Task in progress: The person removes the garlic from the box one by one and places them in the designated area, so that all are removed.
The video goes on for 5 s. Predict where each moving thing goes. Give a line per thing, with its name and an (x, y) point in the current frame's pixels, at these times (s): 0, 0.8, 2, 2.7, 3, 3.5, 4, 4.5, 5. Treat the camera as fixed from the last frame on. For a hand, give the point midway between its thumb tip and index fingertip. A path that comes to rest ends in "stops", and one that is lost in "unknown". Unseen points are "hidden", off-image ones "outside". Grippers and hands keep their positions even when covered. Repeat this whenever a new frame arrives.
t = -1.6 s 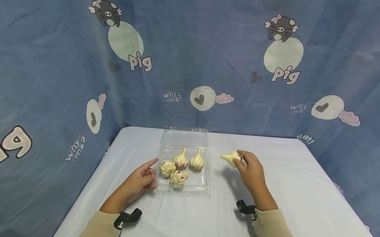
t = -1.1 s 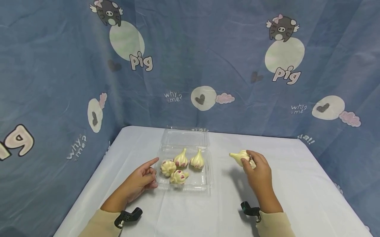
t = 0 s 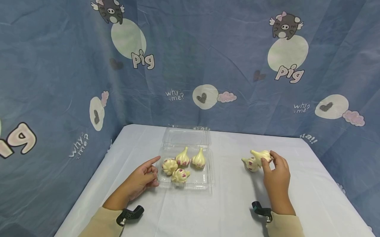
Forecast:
white garlic bulb with purple streaks: (263, 157) (272, 161) (270, 167) (265, 165) stops
right hand: (261, 155) (270, 157) (266, 163) (264, 161) (264, 161) (265, 159) (266, 158) (253, 157) (233, 159)

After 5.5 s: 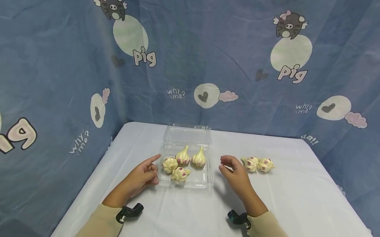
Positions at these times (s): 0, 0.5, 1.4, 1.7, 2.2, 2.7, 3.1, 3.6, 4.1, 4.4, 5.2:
white garlic bulb with purple streaks: (200, 159) (200, 159) (200, 159) (199, 159) (198, 159) (198, 159) (197, 158) (196, 157) (196, 155) (197, 152) (201, 149)
right hand: (214, 161) (199, 158) (191, 157) (191, 158) (191, 160) (193, 160) (192, 158) (191, 156) (190, 154) (191, 152) (196, 148)

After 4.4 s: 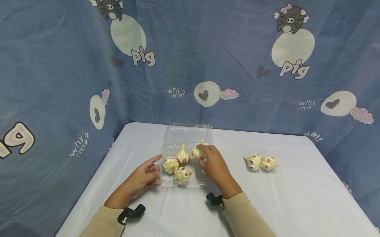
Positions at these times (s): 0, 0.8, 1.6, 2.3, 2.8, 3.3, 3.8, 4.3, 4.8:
white garlic bulb with purple streaks: (198, 152) (202, 148) (211, 146) (221, 148) (228, 150) (234, 150) (241, 149) (250, 149) (256, 150)
right hand: (192, 152) (197, 148) (207, 144) (217, 146) (224, 150) (231, 148) (238, 148) (248, 148) (254, 148)

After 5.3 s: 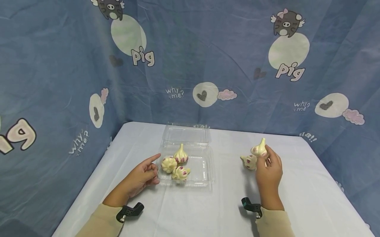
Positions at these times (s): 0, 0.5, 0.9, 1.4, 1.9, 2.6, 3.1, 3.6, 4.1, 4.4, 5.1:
white garlic bulb with purple streaks: (259, 151) (266, 153) (272, 155) (276, 158) (280, 161) (282, 164) (280, 167) (279, 167) (278, 167) (279, 167) (281, 168)
right hand: (258, 148) (264, 150) (270, 153) (275, 156) (280, 158) (282, 163) (282, 165) (281, 165) (280, 164) (280, 163) (283, 165)

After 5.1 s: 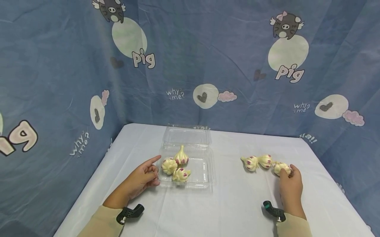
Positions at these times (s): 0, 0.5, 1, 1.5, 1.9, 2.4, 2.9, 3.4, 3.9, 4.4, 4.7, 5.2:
right hand: (284, 166) (284, 166) (284, 161) (268, 155) (245, 156) (228, 159) (213, 164) (200, 164) (190, 163) (183, 164) (179, 166) (176, 167)

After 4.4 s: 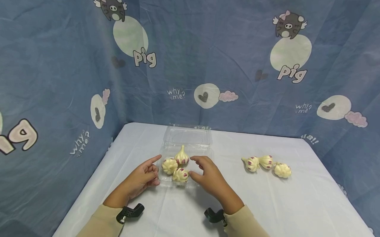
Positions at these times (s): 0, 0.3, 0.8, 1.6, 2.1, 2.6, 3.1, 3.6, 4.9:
white garlic bulb with purple streaks: (180, 176) (180, 176) (180, 176) (181, 176) (181, 176) (181, 176) (182, 176) (182, 174) (186, 163)
right hand: (184, 164) (180, 166) (176, 167) (175, 170) (174, 172) (174, 173) (175, 173) (177, 171) (181, 162)

